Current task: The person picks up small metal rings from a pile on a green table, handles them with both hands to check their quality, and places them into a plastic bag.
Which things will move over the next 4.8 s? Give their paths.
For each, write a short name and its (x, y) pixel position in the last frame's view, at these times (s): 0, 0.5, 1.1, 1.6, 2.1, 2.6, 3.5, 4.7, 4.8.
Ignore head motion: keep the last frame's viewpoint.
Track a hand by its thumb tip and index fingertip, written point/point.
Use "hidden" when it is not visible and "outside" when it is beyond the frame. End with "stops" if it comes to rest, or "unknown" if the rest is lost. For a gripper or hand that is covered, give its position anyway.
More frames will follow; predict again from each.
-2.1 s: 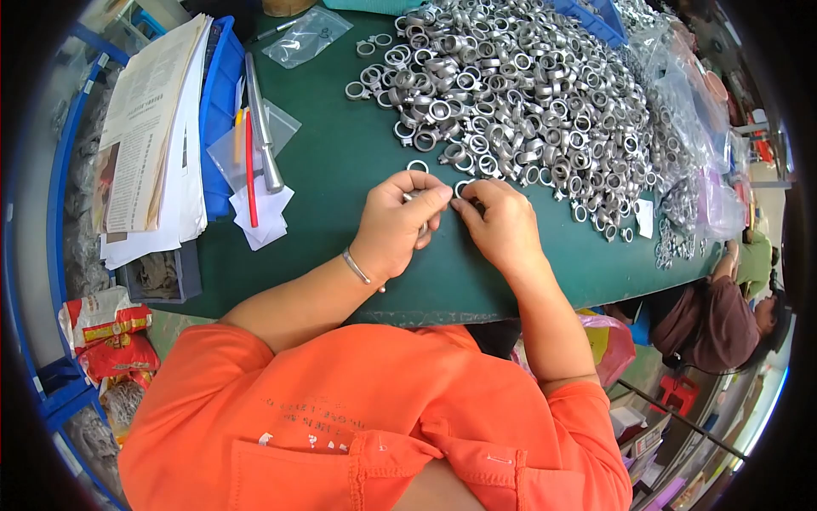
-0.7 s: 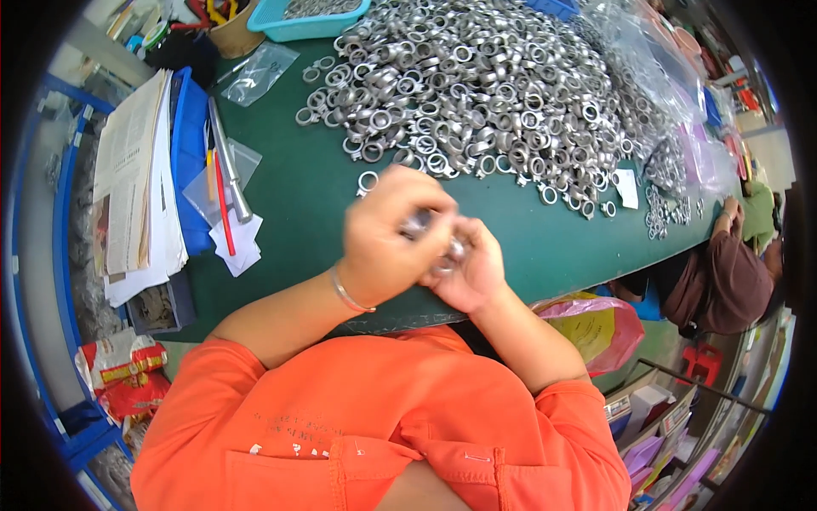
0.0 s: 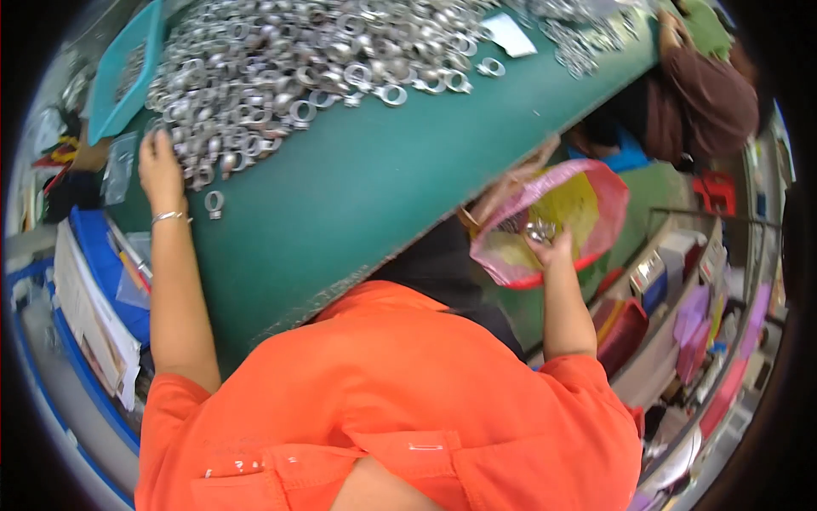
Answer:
handful of metal rings: hidden hidden hidden hidden (286, 240) (254, 246) (262, 216) (279, 249) (282, 257)
left hand: (161, 131)/(156, 131) (271, 126)/(259, 118) (356, 220)/(345, 212) (316, 217)/(316, 203) (286, 206)/(295, 212) (275, 228)/(269, 223) (280, 208)/(282, 207) (271, 217)/(286, 209) (275, 219)/(290, 223)
right hand: (563, 222)/(548, 222) (355, 162)/(347, 145) (359, 188)/(348, 179) (340, 219)/(338, 182) (318, 146)/(320, 138) (287, 203)/(285, 209) (310, 162)/(303, 149) (300, 242)/(284, 238) (319, 206)/(304, 201)

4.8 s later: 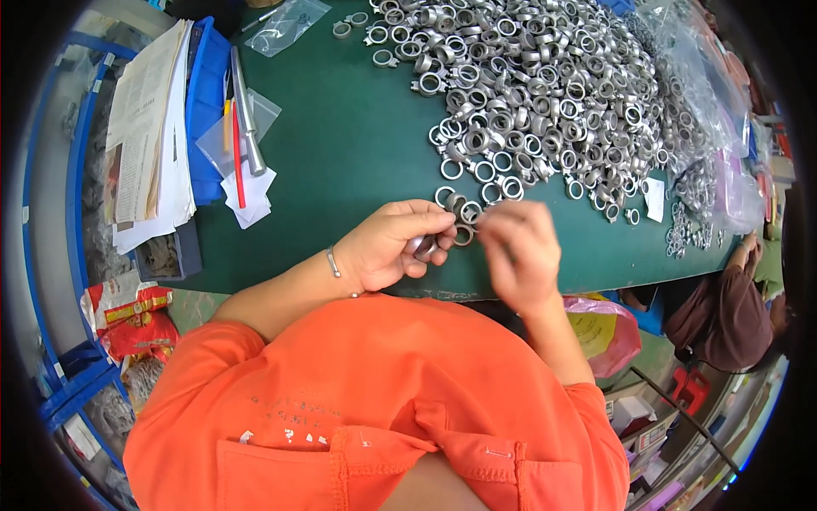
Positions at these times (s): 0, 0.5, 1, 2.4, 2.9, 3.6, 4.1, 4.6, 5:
handful of metal rings: (425, 245) (424, 216) (441, 220) (439, 232) (434, 216) (437, 228) (438, 214) (435, 216) (437, 237)
silver metal ring: hidden hidden hidden hidden (527, 172) (485, 209) (565, 182) (526, 235) hidden
silver metal ring: hidden hidden hidden hidden hidden hidden hidden (481, 207) (485, 224)
left hand: (444, 213)/(450, 223) (455, 221)/(451, 221) (477, 231)/(476, 232) (470, 241)/(472, 233) (463, 225)/(460, 216) (469, 234)/(474, 225) (469, 225)/(467, 216) (472, 229)/(473, 215) (466, 240)/(475, 232)
right hand: (486, 230)/(486, 222) (504, 228)/(518, 216) (495, 240)/(510, 239) (517, 210)/(492, 209) (522, 177)/(532, 167) (489, 217)/(482, 200) (548, 168)/(553, 166) (494, 220)/(501, 204) (473, 250)/(487, 206)

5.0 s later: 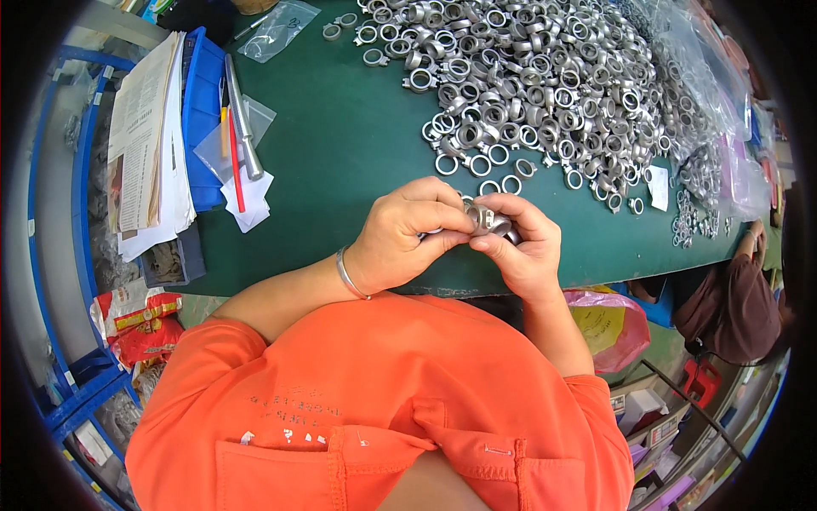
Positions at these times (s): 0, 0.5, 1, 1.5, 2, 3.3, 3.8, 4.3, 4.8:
handful of metal rings: (431, 234) (426, 214) (432, 214) (422, 218) (417, 210) (464, 234) (612, 319) hidden hidden
silver metal ring: hidden hidden (475, 207) (494, 214) hidden hidden hidden hidden hidden
left hand: (462, 236)/(470, 227) (457, 220)/(454, 209) (467, 225)/(470, 214) (456, 224)/(453, 217) (452, 218)/(451, 205) (496, 217)/(493, 202) (450, 179)/(455, 173) (427, 159)/(431, 147) (443, 201)/(448, 193)
right hand: (469, 246)/(482, 201) (552, 181)/(548, 170) (488, 217)/(489, 206) (500, 223)/(484, 195) (488, 195)/(500, 142) (484, 234)/(460, 170) (633, 317)/(628, 300) (632, 285)/(635, 285) (506, 201)/(513, 190)

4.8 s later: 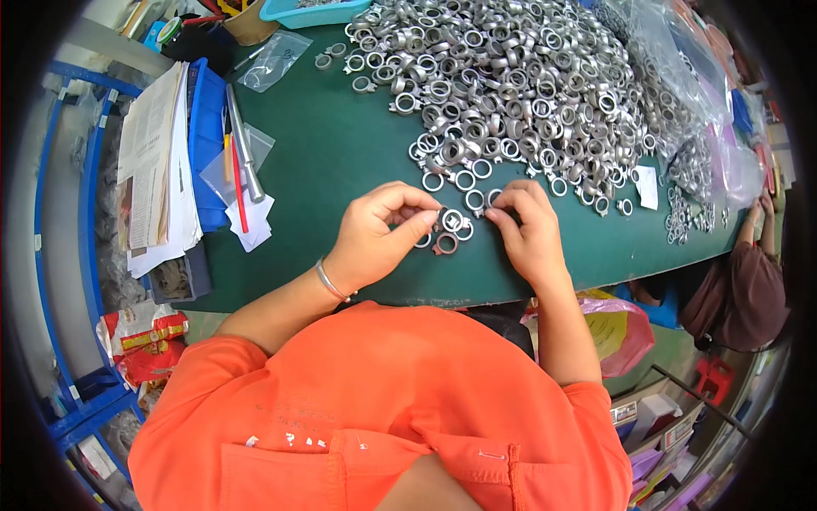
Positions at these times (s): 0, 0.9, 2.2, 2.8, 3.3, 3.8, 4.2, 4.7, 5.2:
handful of metal rings: hidden hidden (423, 223) (421, 215) (390, 211) (412, 215) (421, 231) (425, 240) (423, 214)
silver metal ring: (495, 199) (475, 220) hidden hidden hidden hidden hidden hidden hidden
silver metal ring: hidden hidden (470, 226) (513, 165) hidden hidden hidden hidden hidden
silver metal ring: hidden hidden hidden hidden hidden (467, 203) (465, 220) hidden hidden
left hand: (430, 215)/(434, 207) (453, 235)/(457, 223) (457, 221)/(456, 223) (441, 213)/(445, 213) (415, 207)/(419, 205) (436, 214)/(441, 211) (451, 235)/(453, 228) (439, 216)/(449, 221) (456, 218)/(455, 213)
right hand: (494, 214)/(500, 203) (472, 240)/(495, 203) (471, 239)/(477, 231) (518, 176)/(523, 171) (656, 74)/(658, 60) (471, 221)/(474, 212) (479, 213)/(469, 199) (472, 207)/(466, 191) (474, 224)/(475, 217)

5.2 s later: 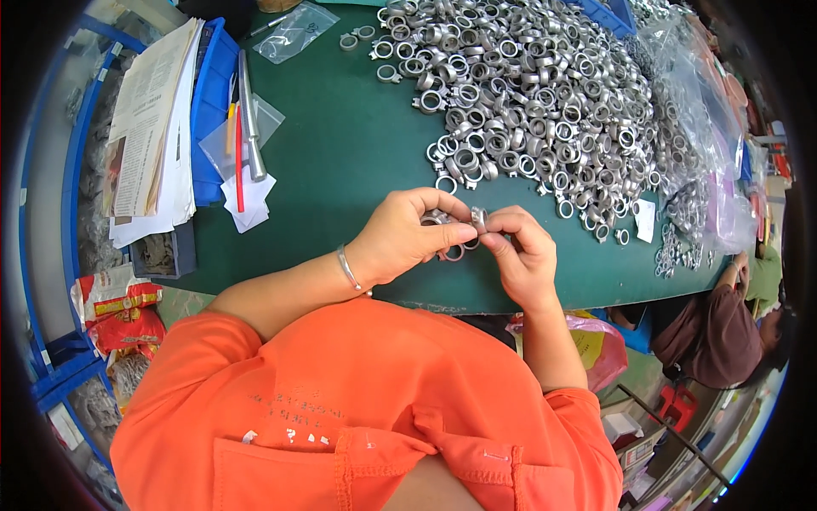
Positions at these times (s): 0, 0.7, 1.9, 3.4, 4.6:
handful of metal rings: (435, 218) (441, 253) (433, 228) (421, 215) (428, 230)
left hand: (469, 228)/(467, 222) (464, 222)/(476, 232) (465, 241)/(467, 231) (450, 218)/(447, 210) (458, 233)/(462, 222)
right hand: (483, 235)/(486, 228) (486, 243)/(488, 243) (500, 215)/(484, 212) (489, 227)/(501, 208) (484, 220)/(481, 208)

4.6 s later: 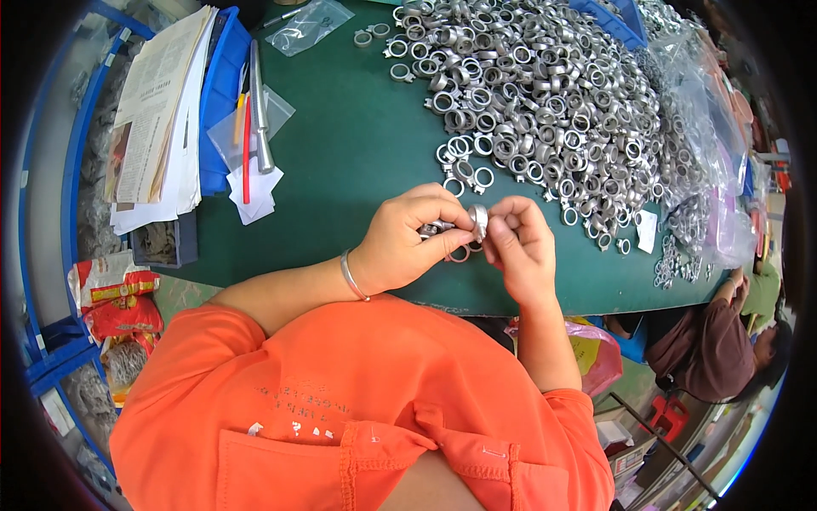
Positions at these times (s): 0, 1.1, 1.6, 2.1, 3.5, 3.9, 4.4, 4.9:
handful of metal rings: (435, 230) (439, 222) (437, 222) (413, 259) (419, 235) (410, 235) stops
silver metal ring: hidden hidden hidden hidden hidden (472, 174) (506, 214) hidden
left hand: (465, 235)/(469, 224) (469, 232)/(465, 225) (464, 228)/(463, 218) (436, 203)/(450, 228) (424, 193)/(448, 209) (418, 202)/(433, 203) (423, 205)/(435, 207) (417, 200)/(427, 203)
right hand: (491, 223)/(488, 211) (494, 214)/(483, 224) (482, 242)/(506, 230) (432, 243)/(437, 228) (471, 201)/(469, 190) (474, 188)/(477, 183) (512, 232)/(514, 216) (464, 189)/(466, 190)

